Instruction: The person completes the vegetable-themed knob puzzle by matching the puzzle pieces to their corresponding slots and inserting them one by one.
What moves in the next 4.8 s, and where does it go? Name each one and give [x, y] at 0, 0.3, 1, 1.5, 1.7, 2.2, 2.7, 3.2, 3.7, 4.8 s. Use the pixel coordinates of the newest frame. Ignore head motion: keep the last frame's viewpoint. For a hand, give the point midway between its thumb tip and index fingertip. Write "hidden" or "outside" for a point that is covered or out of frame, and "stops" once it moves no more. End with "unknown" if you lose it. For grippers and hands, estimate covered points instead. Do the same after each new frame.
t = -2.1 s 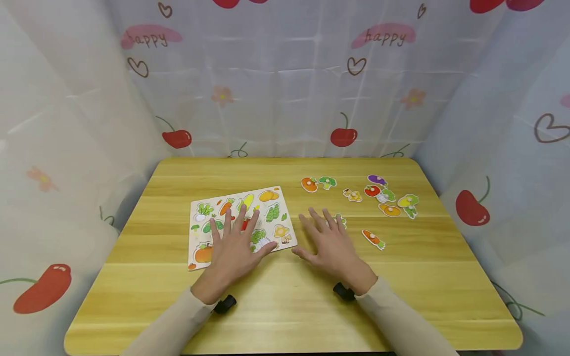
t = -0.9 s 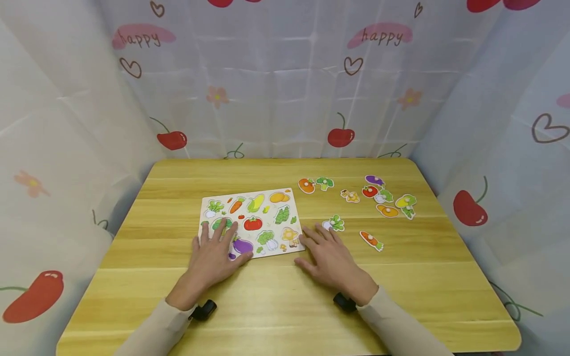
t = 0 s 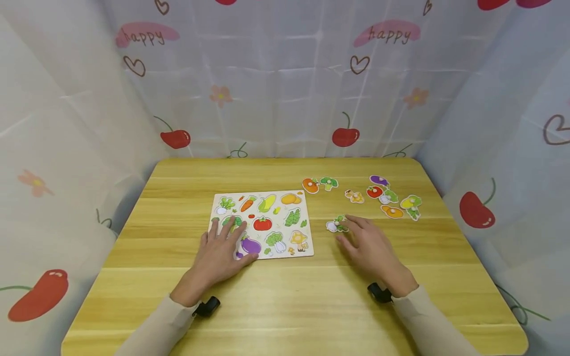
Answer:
white radish puzzle piece: [338, 224] [338, 224] [335, 226] [334, 224] [334, 220] [306, 209] [268, 206] [236, 206] [226, 207] [225, 207]
left hand: [253, 239] [253, 239] [247, 239] [230, 236] stops
right hand: [340, 231] [346, 228] [338, 226] [337, 223] [336, 220] [309, 208] [269, 206] [236, 206] [228, 207] [228, 208]

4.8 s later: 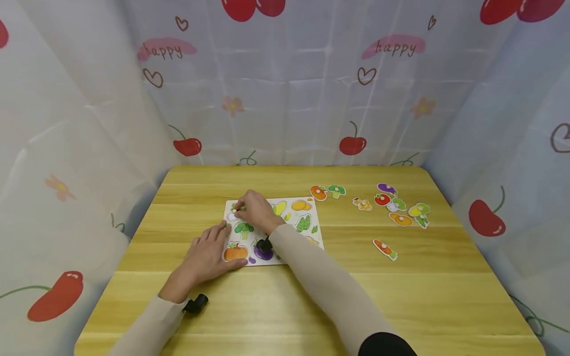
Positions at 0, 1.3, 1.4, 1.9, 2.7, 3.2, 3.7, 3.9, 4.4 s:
orange carrot puzzle piece: [385, 249] [385, 249] [385, 249] [385, 249] [385, 249] [384, 248] [379, 245] [375, 242] [364, 232]
right hand: [238, 213] [279, 205] [284, 205] [324, 205] [385, 225] [385, 247] [381, 244] [378, 241] [365, 232]

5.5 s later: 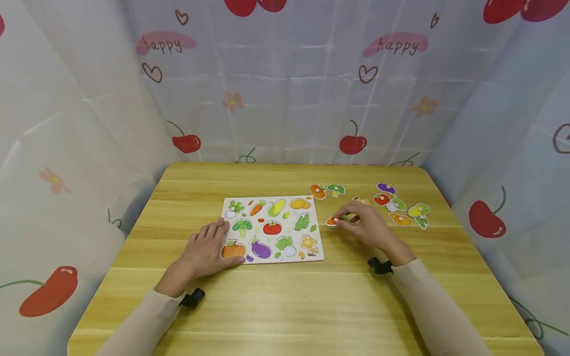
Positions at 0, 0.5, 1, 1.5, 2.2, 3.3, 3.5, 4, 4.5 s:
orange carrot puzzle piece: [337, 222] [322, 217] [298, 208] [277, 206] [256, 209] stops
right hand: [338, 221] [323, 217] [300, 210] [280, 206] [259, 208] [262, 206] [273, 204] [307, 200] [339, 202]

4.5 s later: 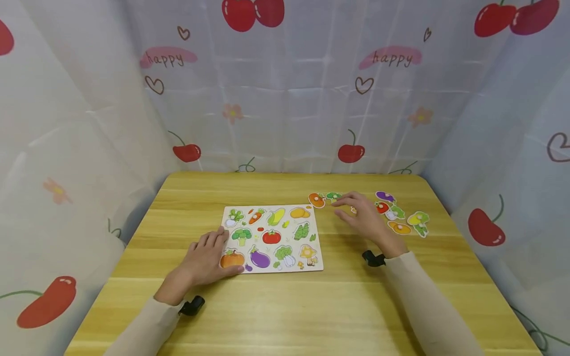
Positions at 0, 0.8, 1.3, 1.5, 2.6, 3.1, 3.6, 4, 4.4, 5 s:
yellow corn puzzle piece: [418, 219] [418, 219] [418, 219] [417, 218] [411, 211] [407, 210] [392, 212] [380, 214] [367, 213] [342, 214]
right hand: [337, 209] [394, 208] [415, 212] [418, 214] [418, 211] [412, 210] [394, 213] [382, 214] [368, 212] [345, 216]

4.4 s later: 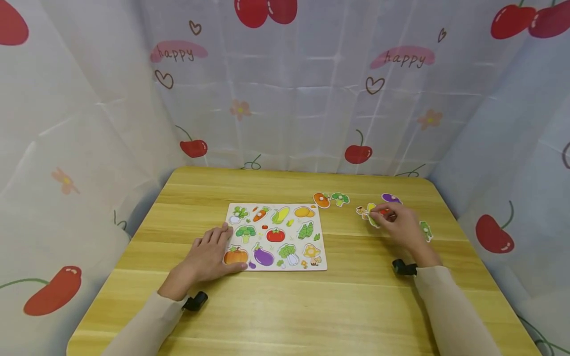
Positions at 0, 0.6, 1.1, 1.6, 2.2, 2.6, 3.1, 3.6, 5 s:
yellow corn puzzle piece: [373, 215] [348, 216] [330, 216] [311, 215] [286, 215] [281, 215] stops
right hand: [374, 214] [350, 217] [332, 217] [313, 215] [289, 215] [284, 215] [281, 214] [282, 215] [281, 219]

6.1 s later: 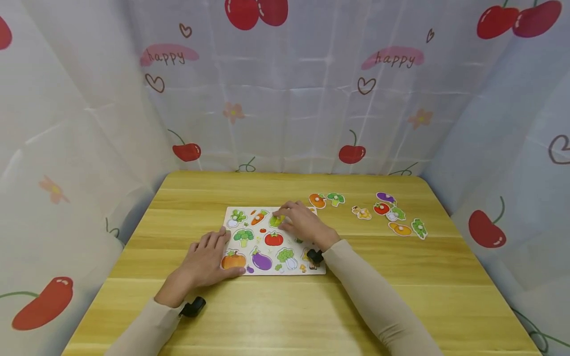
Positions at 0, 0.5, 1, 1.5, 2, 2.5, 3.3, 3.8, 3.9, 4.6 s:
golden potato puzzle piece: [400, 228] [400, 228] [400, 228] [400, 228] [400, 228] [400, 229] [399, 229] [397, 230] [396, 230] [389, 233]
right hand: [279, 222] [280, 222] [288, 220] [305, 218] [333, 218] [366, 220] [401, 230] [399, 232] [398, 232] [389, 233]

